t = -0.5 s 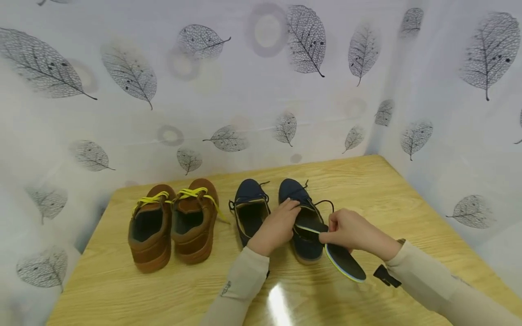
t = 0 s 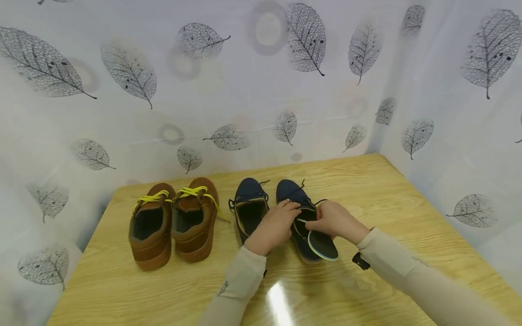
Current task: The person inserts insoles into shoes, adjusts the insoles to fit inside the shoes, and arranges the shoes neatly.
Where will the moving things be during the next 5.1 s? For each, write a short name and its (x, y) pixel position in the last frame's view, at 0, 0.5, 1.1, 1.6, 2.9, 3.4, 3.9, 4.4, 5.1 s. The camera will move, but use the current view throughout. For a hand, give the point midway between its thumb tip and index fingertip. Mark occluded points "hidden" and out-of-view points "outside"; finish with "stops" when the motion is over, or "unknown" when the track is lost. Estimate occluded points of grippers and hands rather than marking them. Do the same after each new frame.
black insole with light edge: (315, 235) (314, 234) (316, 235) (313, 227) (312, 229) (308, 222) hidden hidden hidden
left hand: (296, 220) (302, 211) (304, 207) (304, 206) (302, 205) (302, 206) (301, 204) (299, 205) (287, 201)
right hand: (316, 227) (310, 225) (315, 254) (315, 241) (317, 251) (315, 233) (305, 231) unknown

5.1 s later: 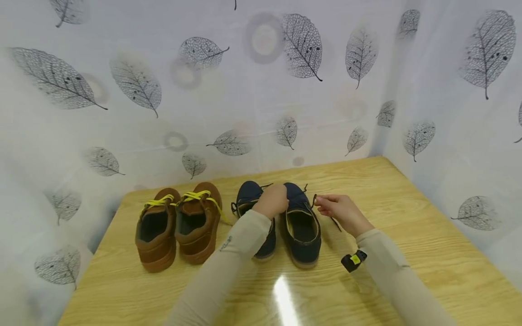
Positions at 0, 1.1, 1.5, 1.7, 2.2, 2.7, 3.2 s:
navy blue lace-up shoe: (300, 225) (300, 225) (300, 225) (300, 225) (298, 225) (296, 223) (290, 212)
navy blue lace-up shoe: (249, 206) (249, 206) (249, 206) (249, 206) (254, 220) (246, 223) (243, 218)
left hand: (287, 204) (285, 184) (287, 189) (283, 179) (245, 222) (241, 232) (237, 223)
right hand: (316, 199) (297, 169) (295, 183) (301, 183) (312, 224) (313, 223) (307, 211)

